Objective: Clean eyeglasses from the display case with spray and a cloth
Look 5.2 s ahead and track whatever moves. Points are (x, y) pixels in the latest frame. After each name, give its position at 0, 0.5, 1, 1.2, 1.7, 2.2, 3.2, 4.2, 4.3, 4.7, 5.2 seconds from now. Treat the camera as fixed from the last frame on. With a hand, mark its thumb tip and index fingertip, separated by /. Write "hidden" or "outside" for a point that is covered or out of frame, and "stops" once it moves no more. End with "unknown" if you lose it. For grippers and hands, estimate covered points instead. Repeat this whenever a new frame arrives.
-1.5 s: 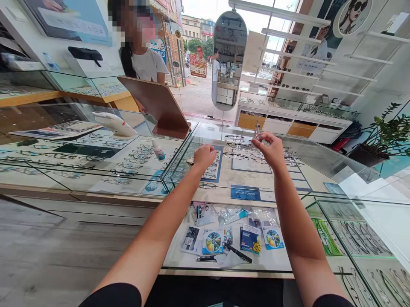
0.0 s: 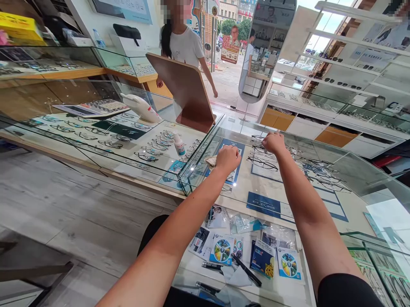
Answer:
black round-framed eyeglasses: hidden (260, 137) (266, 127) (272, 126) (301, 138) (304, 136) (320, 159) (310, 179) (312, 179) (342, 163) (341, 162)
left hand: (236, 155)/(237, 158) (236, 155)/(237, 158) (237, 154)/(238, 157) (245, 146)/(246, 149) (288, 146)/(292, 152) (323, 161)/(288, 153) (326, 170)/(299, 165) (258, 124)/(263, 127) (262, 126)/(267, 128) (293, 146)/(299, 146) (304, 176)/(312, 172)
right hand: (264, 140)/(263, 143) (262, 140)/(260, 139) (276, 133)/(265, 130) (285, 140)/(270, 129) (317, 178)/(308, 137) (339, 179)/(318, 160) (329, 165)/(317, 164) (319, 186)/(319, 194) (321, 184)/(322, 191) (351, 168)/(341, 169) (356, 166)/(335, 165)

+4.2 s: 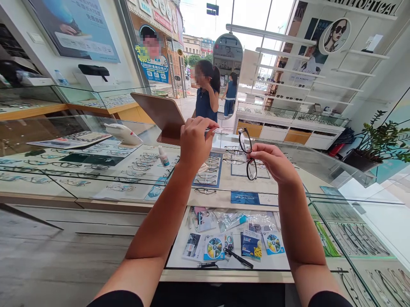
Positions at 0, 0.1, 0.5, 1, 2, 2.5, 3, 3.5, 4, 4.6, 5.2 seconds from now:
black round-framed eyeglasses: (249, 154) (250, 154) (257, 141) (258, 141) (267, 131) (271, 130) (270, 130) (269, 132) (253, 141) (240, 148) (250, 140)
small white spray bottle: (163, 157) (163, 157) (163, 157) (163, 157) (163, 157) (164, 154) (165, 152) (177, 129) (218, 138) (223, 149) (225, 156)
left hand: (216, 130)/(219, 131) (218, 131)/(221, 131) (232, 136)/(236, 136) (245, 154)/(249, 150) (244, 155)/(245, 151) (176, 141)/(165, 133) (169, 154)/(164, 150) (183, 128)/(178, 127) (213, 110)/(222, 143) (233, 126)/(226, 151) (240, 141)/(226, 160)
right hand: (248, 154)/(252, 160) (249, 153)/(253, 158) (258, 141)/(261, 145) (259, 140)/(257, 143) (271, 132)/(271, 136) (274, 131)/(275, 136) (274, 131)/(274, 135) (272, 130)/(272, 136) (254, 137)/(258, 143) (241, 143)/(243, 150) (251, 136)/(254, 143)

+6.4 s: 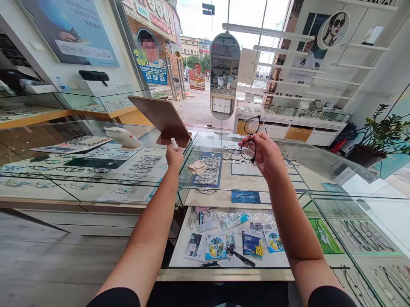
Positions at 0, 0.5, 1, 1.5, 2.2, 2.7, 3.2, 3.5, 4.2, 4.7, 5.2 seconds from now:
beige cleaning cloth: (197, 167) (197, 167) (197, 167) (198, 167) (201, 166) (221, 144) (229, 145) (233, 149) (234, 159) (234, 150) (238, 148)
left hand: (180, 149)/(178, 146) (179, 150)/(169, 144) (202, 153)/(201, 150) (202, 163)/(200, 162) (203, 156)/(197, 157) (217, 130)/(214, 134) (234, 130)/(227, 131) (234, 140)/(229, 136) (245, 149)/(241, 157) (244, 144)/(240, 141) (245, 142)/(241, 138)

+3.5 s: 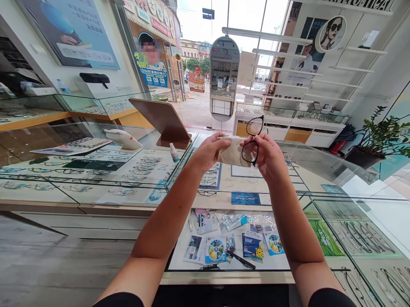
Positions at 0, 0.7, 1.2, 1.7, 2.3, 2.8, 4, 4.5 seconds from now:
beige cleaning cloth: (233, 151) (234, 161) (234, 152) (238, 149) (243, 152) (238, 154) stops
left hand: (234, 141)/(229, 138) (245, 150)/(241, 158) (244, 146)/(240, 143) (245, 143)/(241, 140) (251, 147)/(251, 136) (253, 145)/(238, 136) (254, 160)/(249, 159) (258, 162)/(249, 157)

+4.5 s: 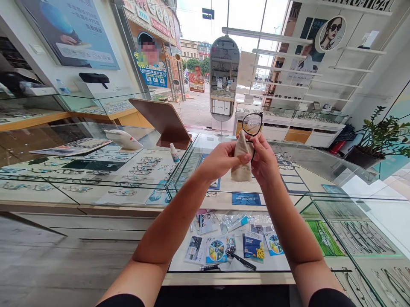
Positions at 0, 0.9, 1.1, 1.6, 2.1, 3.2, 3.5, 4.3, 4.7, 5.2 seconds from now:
left hand: (259, 163)/(250, 157) (253, 160)/(251, 154) (255, 164)/(249, 155) (260, 160)/(249, 155) (254, 141)/(251, 147) (262, 150)/(257, 149) (254, 143)/(251, 153) (251, 144)/(249, 155) (261, 167)/(253, 155) (254, 146)/(250, 155)

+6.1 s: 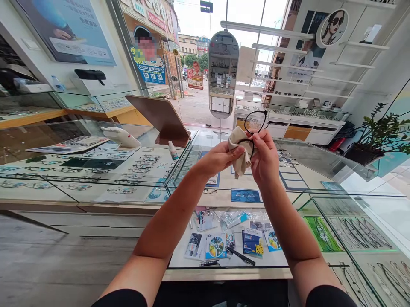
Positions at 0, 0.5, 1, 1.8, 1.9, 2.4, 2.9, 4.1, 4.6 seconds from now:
black round-framed eyeglasses: (250, 136) (249, 135) (252, 137) (240, 148) (240, 148) (242, 153) (244, 154) (240, 174) (241, 196)
beige cleaning cloth: (240, 150) (241, 147) (233, 142) (229, 139) (229, 138) (236, 148) (234, 148) (234, 161) (233, 186)
left hand: (249, 147)/(246, 151) (252, 137)/(249, 147) (230, 127)/(234, 142) (240, 140)/(235, 139) (239, 140)/(236, 136) (241, 145)/(241, 137) (237, 151)/(239, 141) (244, 173)/(241, 168) (241, 184)/(239, 187)
right hand: (254, 134)/(256, 141) (252, 134)/(252, 141) (254, 135)/(256, 140) (239, 148)/(243, 154) (238, 148)/(241, 153) (238, 155)/(241, 160) (240, 156)/(244, 159) (241, 179)/(246, 172) (241, 198)/(240, 200)

